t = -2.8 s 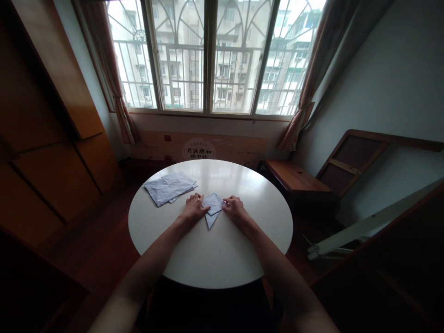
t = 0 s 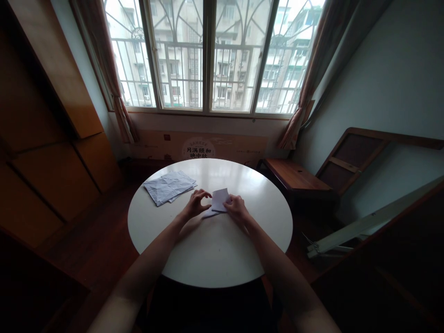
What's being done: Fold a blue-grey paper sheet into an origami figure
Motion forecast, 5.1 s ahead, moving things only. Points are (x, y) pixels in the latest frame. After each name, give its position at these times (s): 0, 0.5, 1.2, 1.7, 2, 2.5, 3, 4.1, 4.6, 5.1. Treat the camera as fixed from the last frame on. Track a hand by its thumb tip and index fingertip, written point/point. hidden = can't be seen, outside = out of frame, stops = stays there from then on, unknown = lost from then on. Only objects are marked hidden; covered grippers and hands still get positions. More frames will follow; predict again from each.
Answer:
left hand: (211, 206)/(212, 199) (217, 211)/(214, 205) (202, 207)/(212, 202) (207, 212)/(213, 201) (211, 217)/(215, 203) (215, 214)/(216, 202) (216, 219)/(220, 209) (212, 210)/(212, 204) (215, 213)/(217, 207) (208, 204)/(207, 202)

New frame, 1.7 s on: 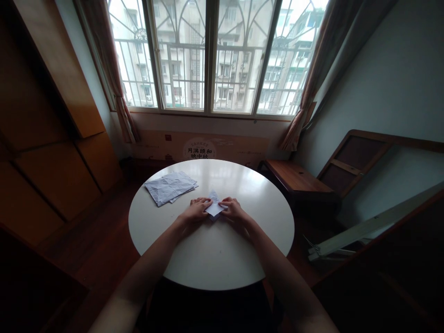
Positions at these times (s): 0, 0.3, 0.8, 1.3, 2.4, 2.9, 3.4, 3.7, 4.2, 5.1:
left hand: (207, 213)/(214, 202) (212, 218)/(216, 204) (215, 215)/(217, 203) (217, 220)/(220, 210) (212, 211)/(213, 205) (215, 214)/(218, 208) (209, 205)/(208, 203) (207, 204)/(209, 203) (211, 208)/(214, 205) (214, 212)/(215, 204)

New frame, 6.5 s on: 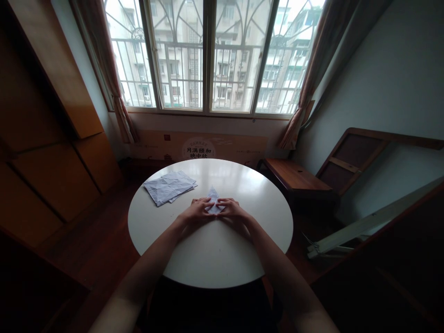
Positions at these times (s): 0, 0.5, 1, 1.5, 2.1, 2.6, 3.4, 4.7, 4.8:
left hand: (215, 217)/(215, 205) (210, 215)/(211, 208) (210, 213)/(210, 208) (210, 213)/(210, 209) (210, 216)/(209, 211) (209, 216)/(208, 210) (210, 216)/(207, 213) (203, 208)/(212, 206) (203, 208)/(212, 205)
right hand: (217, 216)/(216, 206) (221, 213)/(219, 207) (221, 213)/(219, 206) (221, 213)/(219, 206) (220, 213)/(218, 208) (220, 213)/(219, 209) (220, 207)/(219, 207) (224, 208)/(217, 203) (225, 207)/(217, 205)

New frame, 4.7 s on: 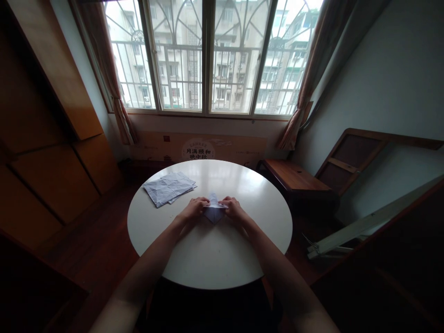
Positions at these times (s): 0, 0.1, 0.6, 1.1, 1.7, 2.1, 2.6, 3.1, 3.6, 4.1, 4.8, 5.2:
folded blue-grey origami paper: (215, 209) (214, 209) (214, 210) (214, 211) (214, 209) (213, 209) (214, 208) (213, 209) (218, 202) (219, 201) (213, 201) (211, 200)
left hand: (203, 209)/(212, 206) (202, 208)/(211, 206) (209, 204)/(208, 208) (211, 206)/(206, 211) (211, 204)/(203, 210) (210, 202)/(207, 202) (209, 202)/(213, 198) (209, 202)/(213, 201) (217, 209)/(217, 202) (208, 208)/(213, 209) (212, 208)/(214, 209) (208, 206)/(212, 205)
right hand: (224, 209)/(217, 204) (225, 208)/(216, 205) (220, 206)/(221, 210) (219, 206)/(223, 212) (219, 205)/(227, 213) (220, 203)/(224, 211) (223, 203)/(224, 211) (221, 205)/(222, 208) (225, 203)/(225, 204) (229, 199)/(228, 187) (222, 205)/(219, 205) (219, 208)/(219, 208)

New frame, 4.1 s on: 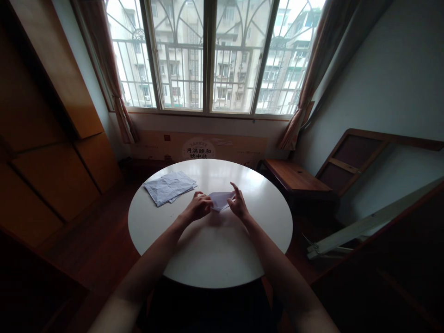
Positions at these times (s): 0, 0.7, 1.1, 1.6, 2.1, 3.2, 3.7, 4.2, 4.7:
folded blue-grey origami paper: (219, 201) (214, 201) (211, 200) (210, 199) (213, 200) (213, 204) (221, 210) (215, 206) (216, 205)
left hand: (208, 207)/(214, 209) (212, 208)/(214, 208) (209, 206)/(212, 205) (212, 210)/(216, 210) (213, 209)/(213, 211) (215, 214)/(218, 206) (215, 216)/(216, 216) (207, 206)/(209, 206) (210, 209)/(211, 205)
right hand: (229, 199)/(229, 187) (222, 205)/(220, 205) (219, 207)/(219, 208) (222, 208)/(219, 201) (216, 211)/(215, 210) (217, 209)/(214, 208) (227, 202)/(220, 198) (224, 205)/(223, 204) (224, 203)/(224, 204)

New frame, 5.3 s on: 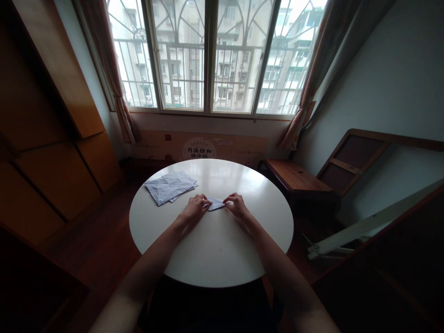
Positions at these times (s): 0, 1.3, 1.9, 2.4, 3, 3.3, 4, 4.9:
left hand: (210, 206)/(213, 204) (207, 204)/(204, 205) (214, 212)/(214, 207) (215, 218)/(215, 206) stops
right hand: (225, 205)/(222, 204) (216, 211)/(213, 207) (219, 210)/(217, 205) (215, 217)/(215, 205) (218, 211)/(217, 204) (219, 210)/(217, 207) (219, 211)/(216, 205) (217, 221)/(215, 206)

